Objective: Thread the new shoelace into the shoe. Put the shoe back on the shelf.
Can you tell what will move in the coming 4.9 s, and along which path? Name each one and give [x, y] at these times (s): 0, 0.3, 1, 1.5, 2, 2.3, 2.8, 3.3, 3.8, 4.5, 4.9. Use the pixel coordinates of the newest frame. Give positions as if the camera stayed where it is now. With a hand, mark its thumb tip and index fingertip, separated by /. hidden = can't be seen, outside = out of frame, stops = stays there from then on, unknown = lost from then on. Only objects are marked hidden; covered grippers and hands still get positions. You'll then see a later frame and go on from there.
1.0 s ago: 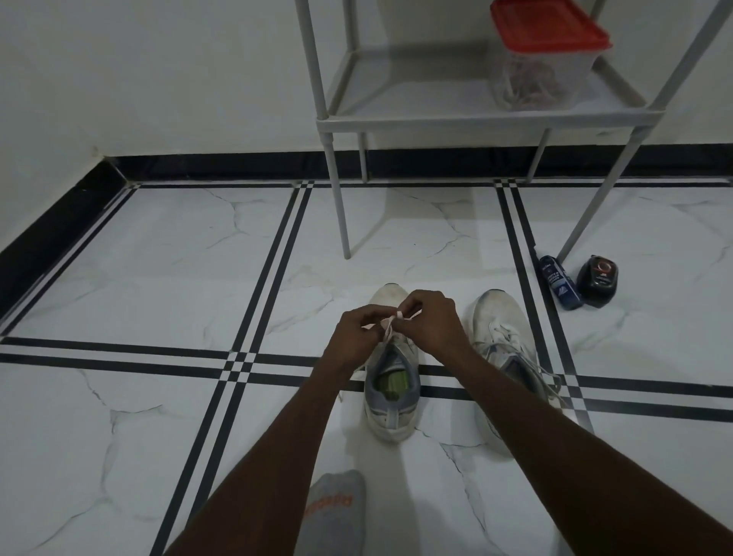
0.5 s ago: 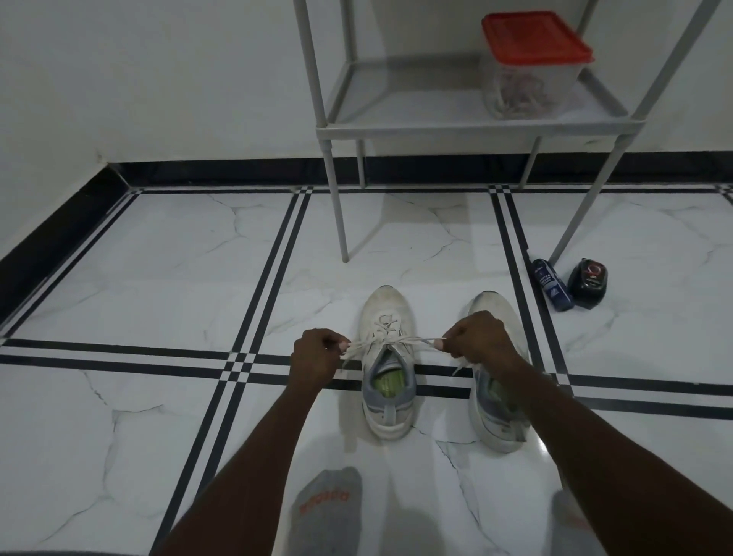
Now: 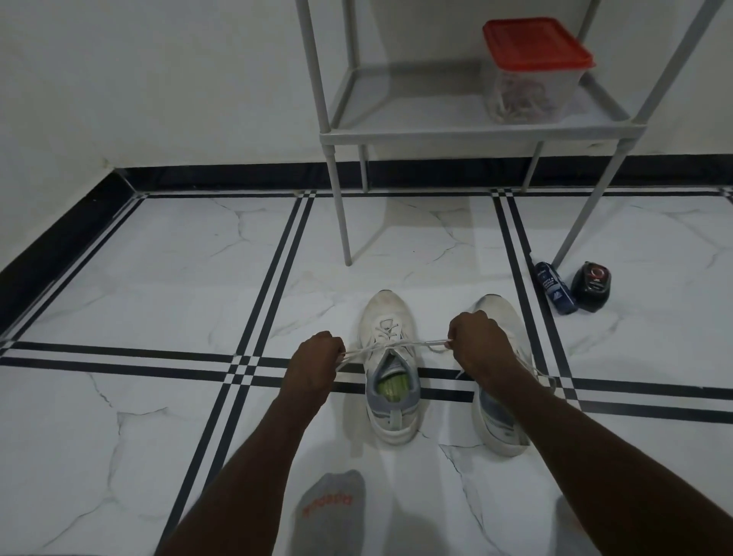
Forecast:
white sneaker: [391, 366] [391, 366] [391, 366] [391, 366] [391, 366] [406, 369] [417, 351] [418, 292] [456, 139] hidden outside
white sneaker: [503, 375] [503, 375] [503, 375] [503, 375] [503, 375] [509, 375] [473, 354] [471, 288] [570, 122] hidden hidden
white shoelace: [391, 344] [391, 345] [392, 347] [394, 351] [395, 348] [408, 347] [416, 330] [418, 281] [452, 132] hidden outside
left hand: [333, 357]/[340, 357] [322, 362]/[328, 367] [381, 351]/[387, 337] [358, 358]/[369, 356] [384, 342]/[368, 342] [416, 348]/[388, 348] [421, 350]/[403, 346] [418, 307]/[397, 284] [466, 140]/[411, 139] unknown
right hand: [448, 342]/[456, 339] [463, 342]/[468, 340] [406, 347]/[405, 345] [420, 347]/[420, 356] [441, 330]/[455, 320] [488, 357]/[515, 370] [483, 376]/[491, 342] [475, 319]/[484, 293] [584, 183]/[586, 153] unknown

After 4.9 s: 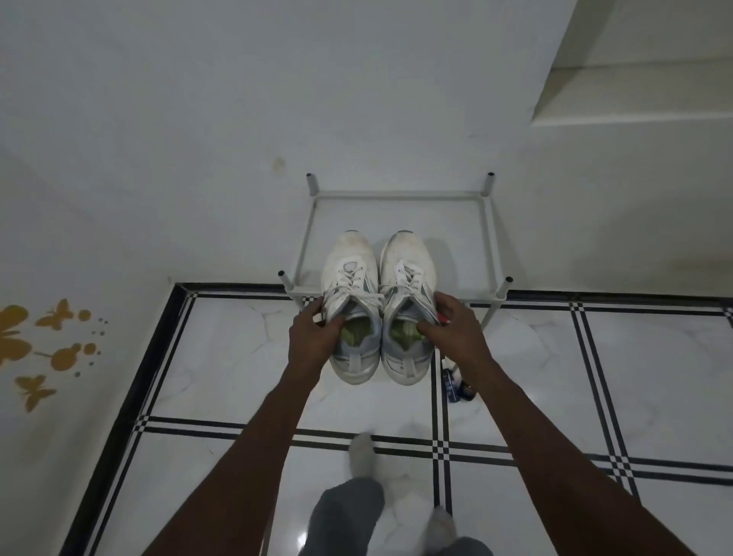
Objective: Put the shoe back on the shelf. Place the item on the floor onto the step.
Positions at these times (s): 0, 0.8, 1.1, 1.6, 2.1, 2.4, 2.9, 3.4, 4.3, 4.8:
white sneaker: [352, 306] [343, 230] [340, 234] [341, 223] [341, 223] [341, 223] [341, 223] [341, 223] [341, 223] hidden
white sneaker: [408, 306] [383, 228] [381, 235] [382, 229] [382, 229] [382, 229] [382, 229] [382, 229] [382, 229] hidden
white shoelace: [350, 289] [343, 220] [339, 224] [341, 220] [341, 220] hidden hidden hidden hidden hidden
blue spray bottle: [451, 386] [451, 386] [451, 386] [451, 386] [451, 386] [451, 386] [449, 379] [480, 397] [629, 51] [574, 61]
black shoe polish sponge: [467, 390] [467, 390] [467, 390] [467, 390] [467, 390] [467, 390] [471, 381] [512, 388] [706, 61] [614, 65]
left hand: [347, 312]/[331, 296] [336, 230]/[327, 222] [334, 235]/[325, 226] [386, 222]/[383, 213] [466, 352]/[469, 352] [459, 385]/[462, 386] [459, 389]/[446, 385] [492, 403]/[480, 402] [634, 78]/[622, 62] [578, 75]/[574, 64]
right hand: [419, 327]/[425, 297] [384, 229]/[394, 217] [381, 235]/[392, 223] [420, 243]/[424, 237] [499, 349]/[496, 349] [488, 385]/[487, 382] [461, 387]/[473, 387] [501, 393]/[509, 398] [684, 73]/[693, 87] [601, 70]/[609, 88]

